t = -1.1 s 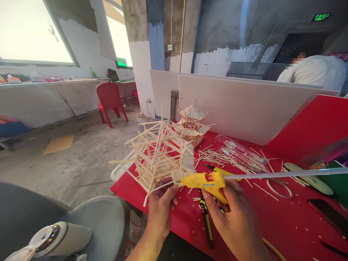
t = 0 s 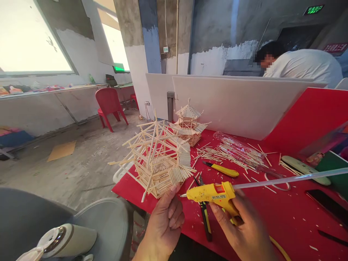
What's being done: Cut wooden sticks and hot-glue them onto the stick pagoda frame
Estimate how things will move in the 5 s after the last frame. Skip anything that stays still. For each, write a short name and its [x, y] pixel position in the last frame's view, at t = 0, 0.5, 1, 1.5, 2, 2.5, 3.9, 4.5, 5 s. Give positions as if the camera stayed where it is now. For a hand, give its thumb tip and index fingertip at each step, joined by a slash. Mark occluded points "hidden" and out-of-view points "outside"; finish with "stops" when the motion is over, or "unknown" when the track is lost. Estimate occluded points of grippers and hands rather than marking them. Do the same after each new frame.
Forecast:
yellow hot glue gun: [215, 194] [267, 199] [297, 212] [261, 185] [257, 187] [253, 189] stops
scissors with yellow and red handles: [277, 248] [277, 248] [277, 248] [236, 201] [232, 200] stops
short wooden stick: hidden hidden hidden hidden hidden hidden [207, 208] [172, 197] [170, 189]
left hand: [177, 188]/[175, 196] [201, 216]/[197, 232] [232, 233]/[229, 240] [249, 233]/[244, 218] [220, 199]/[218, 213] [209, 187]/[213, 188] [186, 204]/[182, 223] [172, 191]/[170, 199] [170, 182]/[166, 191]
right hand: [214, 207]/[218, 192] [267, 203]/[269, 210] [290, 213]/[290, 218] [265, 193]/[265, 198] [225, 164]/[224, 161] [210, 156]/[209, 152] [215, 218]/[210, 217] [178, 204]/[173, 202] [179, 200]/[175, 198]

